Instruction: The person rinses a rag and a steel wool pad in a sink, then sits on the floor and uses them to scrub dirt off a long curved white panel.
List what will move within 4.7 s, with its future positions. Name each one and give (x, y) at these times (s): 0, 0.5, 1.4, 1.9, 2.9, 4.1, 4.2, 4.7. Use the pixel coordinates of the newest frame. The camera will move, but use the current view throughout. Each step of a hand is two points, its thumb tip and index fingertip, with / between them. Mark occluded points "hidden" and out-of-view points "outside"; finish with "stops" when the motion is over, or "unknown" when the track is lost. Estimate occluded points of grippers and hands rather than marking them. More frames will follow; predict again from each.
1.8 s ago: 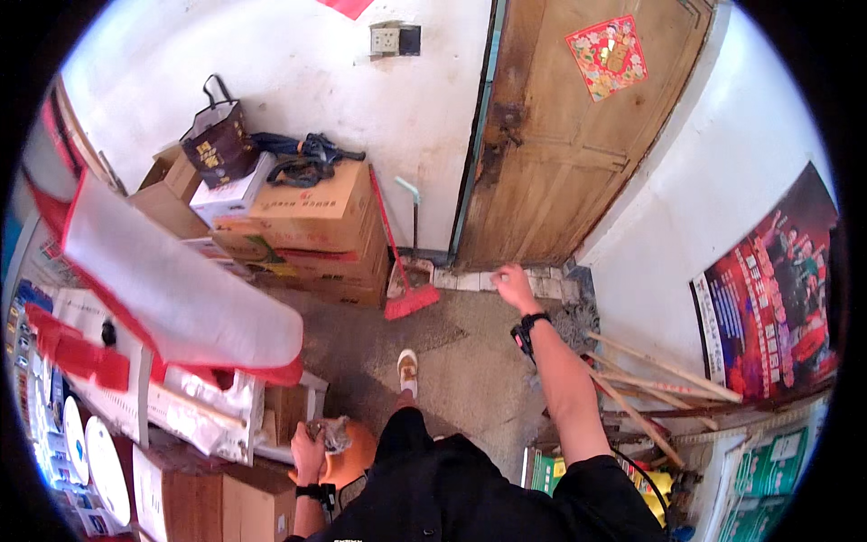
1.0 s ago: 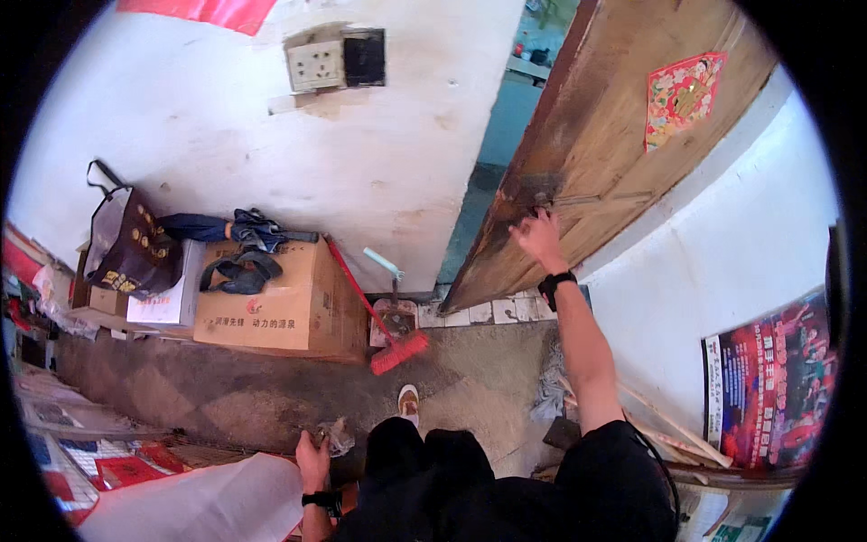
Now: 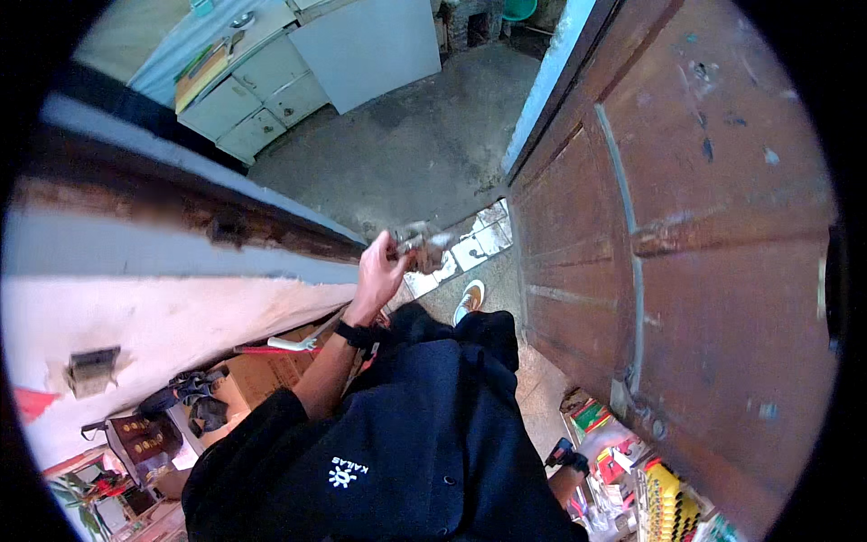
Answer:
brown-grey rag: (420, 247) (456, 66) (451, 7) outside outside outside outside outside
left hand: (417, 269)/(399, 265) (448, 73)/(435, 69) (446, 5)/(448, 10) outside outside outside outside/(438, 0) outside
right hand: (649, 431)/(646, 420) (570, 240)/(570, 244) (468, 7)/(470, 6) outside outside outside outside outside

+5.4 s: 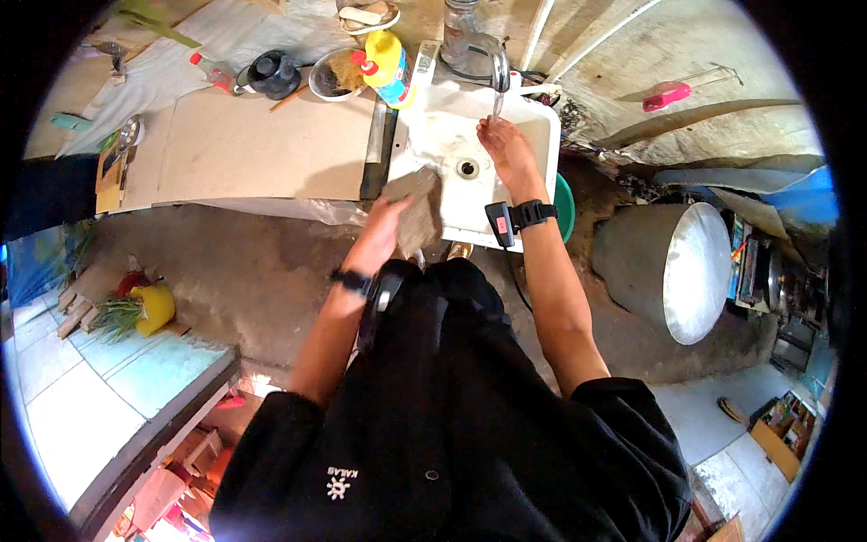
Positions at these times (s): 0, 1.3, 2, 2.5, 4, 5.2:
brown-grey rag: (417, 207) (509, 140) (504, 126) (523, 136) (527, 138) (507, 134)
left hand: (419, 205)/(425, 195) (512, 142)/(520, 142) (507, 137)/(515, 132) (519, 137)/(524, 118) (523, 122)/(527, 125) (506, 155)/(502, 134)
right hand: (502, 128)/(495, 126) (508, 164)/(526, 145) (528, 132)/(528, 118) (538, 130)/(539, 126) (540, 142)/(536, 128) (534, 123)/(529, 107)

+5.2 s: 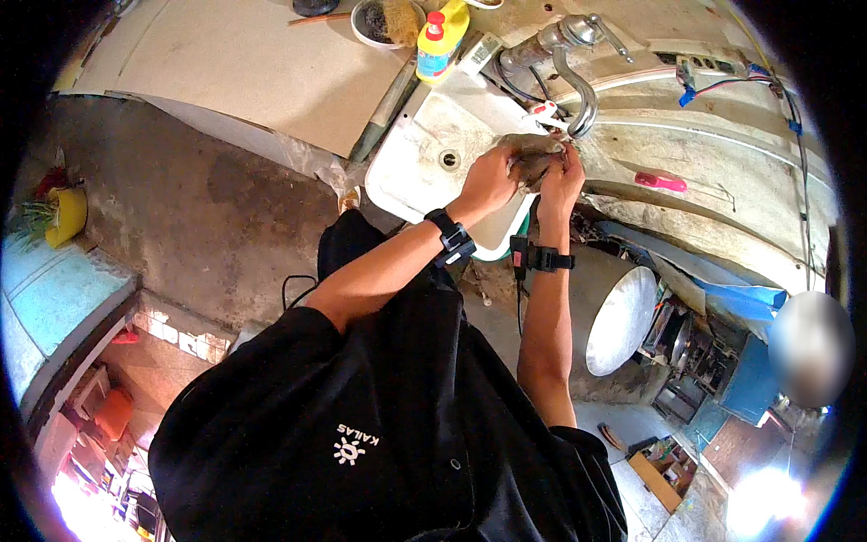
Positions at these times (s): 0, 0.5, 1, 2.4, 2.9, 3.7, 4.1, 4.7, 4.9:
brown-grey rag: (532, 159) (552, 149) (555, 154) (542, 167) (547, 151) (545, 174) (530, 167) (529, 166) (540, 160)
left hand: (525, 177)/(527, 156) (554, 177)/(557, 158) (557, 158)/(543, 144) (552, 160)/(546, 159) (561, 161)/(559, 150) (559, 144)/(560, 155) (513, 166)/(503, 154) (531, 139)/(542, 129) (548, 136)/(552, 131)
right hand: (563, 162)/(563, 145) (577, 172)/(582, 155) (568, 173)/(574, 159) (551, 168)/(554, 151) (556, 160)/(559, 147) (568, 169)/(573, 154) (564, 160)/(562, 159) (559, 158)/(553, 155) (557, 152)/(554, 149)

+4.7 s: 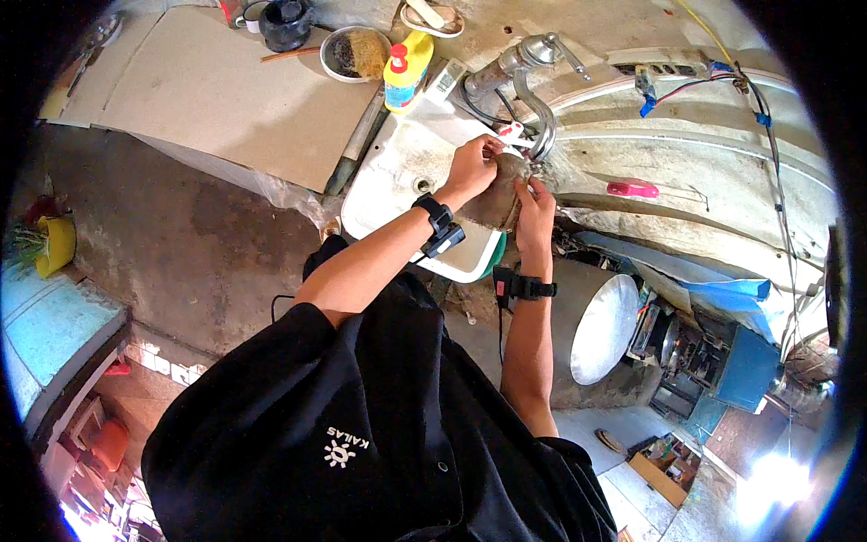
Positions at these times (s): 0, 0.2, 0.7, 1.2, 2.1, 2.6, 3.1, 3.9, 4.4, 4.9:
brown-grey rag: (499, 192) (509, 186) (504, 175) (500, 154) (478, 206) (426, 218) (439, 216) (509, 155) (506, 158) (517, 167)
left hand: (499, 165)/(510, 155) (516, 162)/(519, 156) (513, 148)/(522, 153) (509, 177)/(507, 168) (454, 205)/(498, 179) (429, 218)/(430, 215) (437, 235)/(441, 201) (509, 165)/(508, 148) (508, 166)/(507, 153) (504, 169)/(514, 153)
right hand: (526, 183)/(521, 180) (525, 177)/(522, 174) (528, 170)/(521, 164) (520, 175)/(524, 170) (479, 208)/(466, 205) (413, 230)/(423, 234) (436, 237)/(453, 228) (503, 175)/(517, 168) (505, 170)/(523, 153) (500, 171)/(524, 161)

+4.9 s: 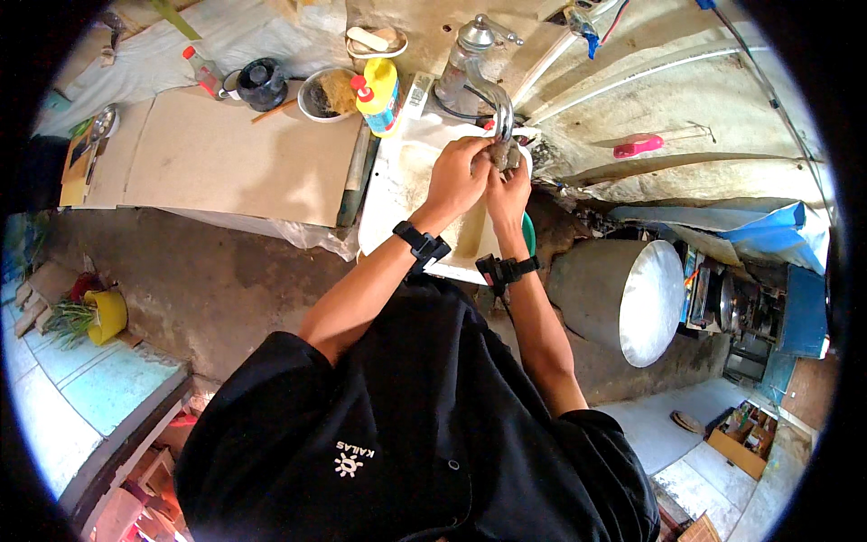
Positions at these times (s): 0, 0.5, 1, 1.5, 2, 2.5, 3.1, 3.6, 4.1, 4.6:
brown-grey rag: (504, 156) (496, 173) (489, 171) (479, 190) (445, 238) (471, 178) (493, 146) (484, 153) (476, 156) (484, 163)
left hand: (490, 162)/(496, 143) (487, 175)/(501, 163) (478, 181)/(481, 148) (474, 196)/(501, 169) (441, 245)/(440, 244) (465, 203)/(459, 177) (488, 164)/(493, 142) (483, 152)/(479, 144) (463, 148)/(461, 134) (492, 174)/(495, 156)
right hand: (490, 165)/(512, 149) (521, 162)/(517, 163) (499, 163)/(487, 168) (480, 201)/(470, 207) (453, 246)/(457, 238) (466, 191)/(487, 176) (486, 158)/(506, 145) (506, 161)/(509, 153) (515, 166)/(516, 155) (496, 162)/(497, 162)

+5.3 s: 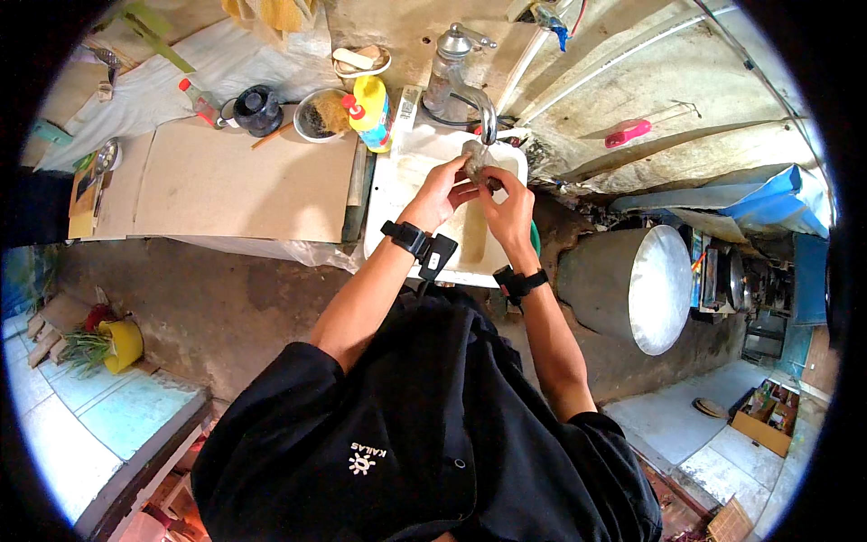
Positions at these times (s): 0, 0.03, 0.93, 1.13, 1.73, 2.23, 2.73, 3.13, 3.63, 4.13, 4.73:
brown-grey rag: (477, 163) (476, 161) (483, 165) (475, 195) (445, 244) (464, 214) (463, 156) (462, 159) (465, 160) (470, 158) (480, 189)
left hand: (469, 158)/(483, 168) (469, 159)/(482, 167) (463, 195)/(475, 151) (464, 209)/(484, 172) (440, 257)/(438, 254) (454, 240)/(457, 215) (465, 180)/(465, 158) (465, 176)/(460, 159) (466, 178)/(465, 160) (472, 190)/(465, 151) (467, 209)/(486, 172)
right hand: (492, 190)/(493, 179) (491, 191)/(493, 179) (485, 168)/(476, 174) (461, 208)/(462, 217) (443, 263)/(446, 261) (463, 230)/(476, 216) (462, 173)/(482, 154) (465, 173)/(483, 153) (468, 176)/(488, 156) (478, 170)/(489, 162) (475, 187)/(468, 184)

